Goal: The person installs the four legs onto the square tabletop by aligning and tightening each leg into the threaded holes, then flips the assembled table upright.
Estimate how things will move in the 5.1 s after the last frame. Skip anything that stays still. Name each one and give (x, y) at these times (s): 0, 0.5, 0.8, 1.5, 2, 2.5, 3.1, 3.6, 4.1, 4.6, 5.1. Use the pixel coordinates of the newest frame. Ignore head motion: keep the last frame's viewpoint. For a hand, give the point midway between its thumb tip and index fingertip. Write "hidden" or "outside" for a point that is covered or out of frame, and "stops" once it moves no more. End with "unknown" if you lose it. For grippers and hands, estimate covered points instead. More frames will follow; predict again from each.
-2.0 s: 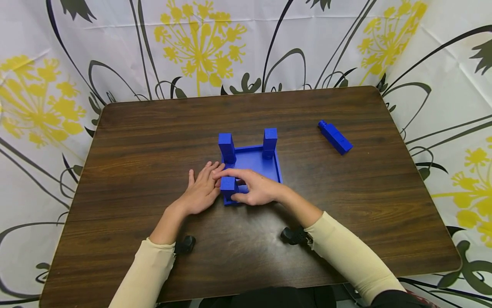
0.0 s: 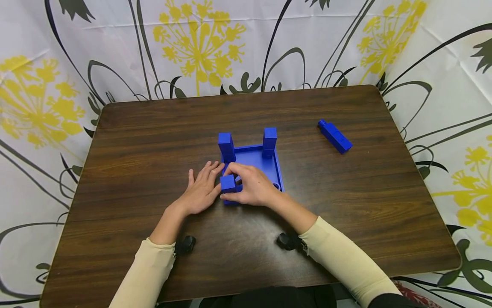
right hand: (215, 188) (216, 187) (216, 187) (216, 186) (216, 186) (220, 185) (295, 157) (331, 142) (331, 142) (332, 143) (336, 139)

